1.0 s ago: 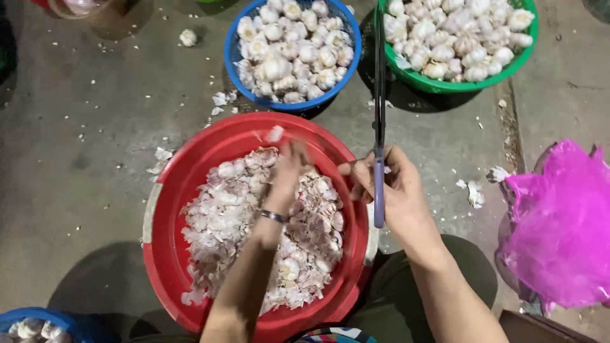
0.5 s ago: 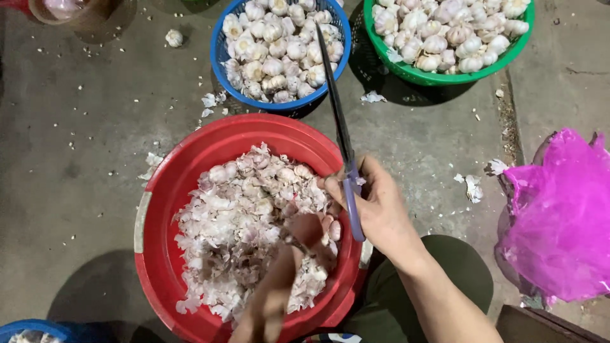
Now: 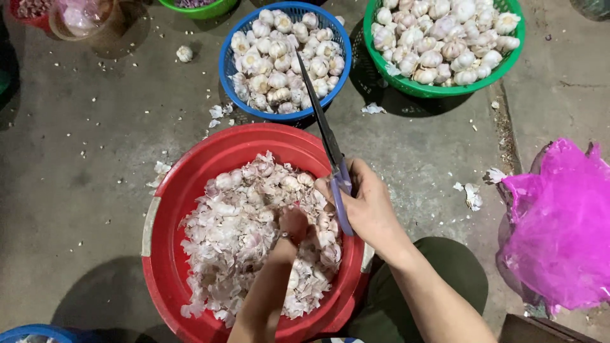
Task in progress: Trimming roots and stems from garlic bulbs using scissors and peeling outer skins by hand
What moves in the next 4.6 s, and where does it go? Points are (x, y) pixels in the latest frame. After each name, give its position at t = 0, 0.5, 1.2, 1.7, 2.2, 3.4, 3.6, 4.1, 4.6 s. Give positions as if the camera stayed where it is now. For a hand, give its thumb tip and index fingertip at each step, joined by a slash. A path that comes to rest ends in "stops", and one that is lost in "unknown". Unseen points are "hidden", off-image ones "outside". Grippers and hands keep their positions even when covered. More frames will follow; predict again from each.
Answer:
purple-handled scissors: (336, 162) (348, 163) (313, 178) (335, 160) (332, 167) (290, 203) (292, 208) (267, 240) (286, 238)
small garlic bulb: hidden (288, 225) (290, 203) hidden hidden hidden hidden hidden hidden
white garlic bulb: hidden hidden hidden hidden hidden (260, 243) (243, 248) (198, 240) (209, 251)
left hand: (309, 219)/(300, 217) (298, 235)/(291, 211) (278, 184)/(282, 173) (337, 237)/(334, 230) (298, 225)/(302, 229) (248, 253)/(257, 227) (224, 249)/(240, 233) (188, 261)/(180, 231) (199, 256)/(192, 249)
right hand: (323, 182)/(339, 181) (329, 189)/(346, 186) (314, 205)/(323, 190) (318, 185)/(335, 176) (321, 192)/(337, 185) (271, 249)/(284, 240) (285, 238)/(300, 230) (271, 270)/(290, 226) (294, 255)/(305, 238)

